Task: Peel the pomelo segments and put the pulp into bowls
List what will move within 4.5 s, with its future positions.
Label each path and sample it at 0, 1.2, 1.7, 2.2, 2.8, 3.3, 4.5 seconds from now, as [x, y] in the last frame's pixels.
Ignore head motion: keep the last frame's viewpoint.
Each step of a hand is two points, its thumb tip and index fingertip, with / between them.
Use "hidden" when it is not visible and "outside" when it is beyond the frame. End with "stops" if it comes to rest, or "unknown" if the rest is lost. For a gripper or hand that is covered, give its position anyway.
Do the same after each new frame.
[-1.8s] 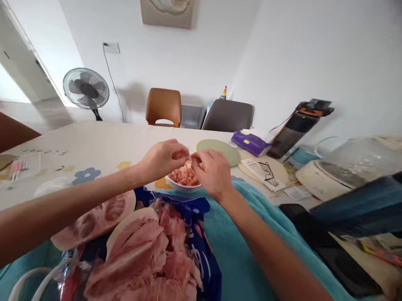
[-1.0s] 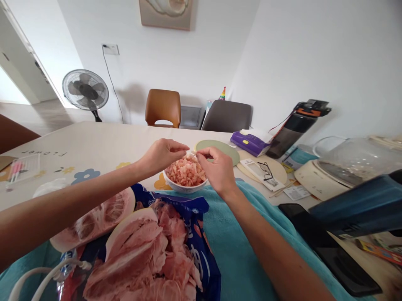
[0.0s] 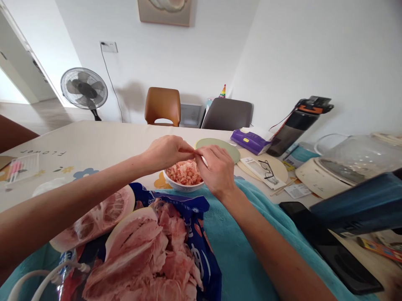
pink pomelo segment piece: [194, 155] [194, 154] [187, 156] [163, 163] [146, 263] [140, 259] [184, 159]
left hand: [196, 154]/[191, 162] [190, 153]/[192, 151] [189, 156]/[180, 157] [179, 149]/[180, 146] [161, 249]/[171, 232] [147, 245]/[160, 225] [179, 157]/[186, 156]
right hand: [198, 152]/[193, 156] [201, 149]/[198, 153] [204, 145]/[205, 150] [212, 160]/[211, 166] [173, 281]/[159, 269] [143, 256]/[144, 244] [190, 149]/[189, 149]

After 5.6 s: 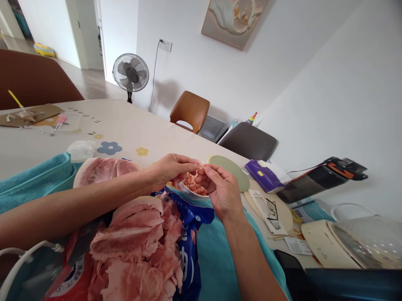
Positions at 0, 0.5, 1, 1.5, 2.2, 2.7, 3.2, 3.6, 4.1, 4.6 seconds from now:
pink pomelo segment piece: [199, 171] [198, 180] [184, 174] [180, 179] [183, 180] [184, 181] [193, 177] [186, 176] [191, 173] [195, 173]
left hand: [203, 166]/[202, 170] [208, 168]/[207, 174] [195, 167]/[197, 167] [195, 166]/[198, 169] [194, 174]/[203, 164] [198, 174]/[204, 165] [199, 183]/[206, 174] [201, 171]/[194, 170] stops
right hand: [204, 165]/[202, 167] [207, 167]/[205, 169] [216, 163]/[213, 165] [211, 168]/[207, 171] [207, 167]/[205, 166] [209, 166]/[206, 162] [204, 168]/[200, 169] [211, 168]/[206, 170] [196, 171]/[194, 169] [204, 166]/[202, 168]

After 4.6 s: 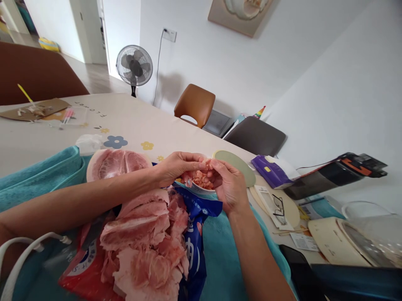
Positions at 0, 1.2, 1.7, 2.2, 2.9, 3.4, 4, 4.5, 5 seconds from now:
pink pomelo segment piece: [202, 167] [200, 168] [202, 169] [202, 167] [201, 168] [190, 174] [189, 176] [186, 177] [183, 181]
left hand: [211, 164]/[207, 168] [206, 168]/[204, 164] [210, 167]/[203, 166] [208, 166]/[204, 163] [209, 165]/[208, 161] [208, 165]/[208, 157] [204, 168]/[212, 165] [199, 171]/[215, 163] [196, 161]/[216, 172]
right hand: [211, 160]/[209, 162] [204, 167]/[203, 164] [209, 164]/[206, 165] [215, 160]/[213, 160] [214, 165]/[209, 157] [213, 163]/[212, 157] [210, 164]/[203, 161] [228, 164]/[228, 168] [195, 255]/[180, 254]

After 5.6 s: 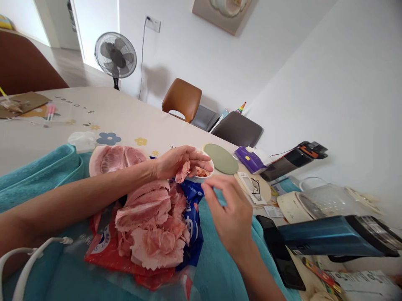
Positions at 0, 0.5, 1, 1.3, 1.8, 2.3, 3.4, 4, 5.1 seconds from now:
pink pomelo segment piece: [183, 172] [184, 173] [190, 160] [194, 158] [197, 156] [200, 156] [202, 163] [202, 158] [204, 164]
left hand: [197, 149]/[210, 163] [198, 143]/[186, 176] [190, 145]/[202, 149] [196, 161]/[205, 152] [197, 153]/[198, 146] [201, 152]/[201, 148] [205, 156]/[205, 153] [201, 155]/[200, 147] [206, 156]/[206, 158]
right hand: [207, 184]/[202, 182] [193, 154]/[189, 155] [208, 150]/[205, 150] [209, 151]/[206, 154] [195, 154]/[196, 152] [199, 158]/[198, 161] [204, 161]/[201, 161] [207, 157]/[204, 162] [204, 161]/[204, 165]

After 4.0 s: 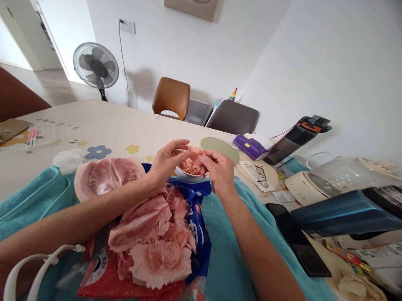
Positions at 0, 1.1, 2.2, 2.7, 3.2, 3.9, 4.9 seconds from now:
left hand: [192, 153]/[191, 144] [197, 154]/[199, 156] [191, 149]/[197, 155] [193, 150]/[197, 161] [197, 152]/[199, 163] [197, 154]/[198, 163] [198, 163]/[193, 167]
right hand: [199, 154]/[198, 159] [197, 159]/[197, 163] [183, 226]/[177, 243] [175, 246]/[169, 258] [208, 154]/[208, 147] [197, 151]/[199, 153] [204, 153]/[205, 159]

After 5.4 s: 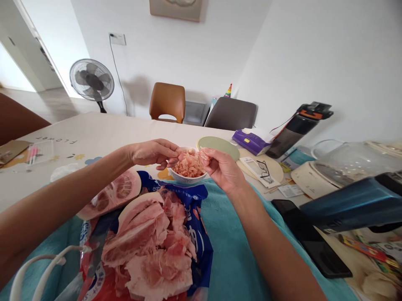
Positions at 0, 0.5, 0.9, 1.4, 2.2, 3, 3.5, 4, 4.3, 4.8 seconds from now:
pink pomelo segment piece: [200, 156] [203, 155] [204, 157] [203, 157] [204, 151] [189, 151] [168, 130] [169, 130] [169, 132] [183, 148]
left hand: [181, 157]/[181, 162] [184, 157]/[187, 159] [192, 152]/[189, 158] [189, 149]/[189, 155] [184, 146]/[191, 140] [195, 154]/[194, 155] [173, 128]/[174, 135] [175, 129]/[175, 136] [176, 129]/[176, 136] [190, 150]/[184, 147]
right hand: [204, 149]/[205, 154] [205, 149]/[211, 158] [204, 150]/[209, 160] [203, 151]/[206, 158] [207, 145]/[208, 148] [192, 152]/[193, 151] [186, 154]/[182, 155] [190, 151]/[192, 156] [191, 149]/[194, 155] [197, 142]/[194, 141]

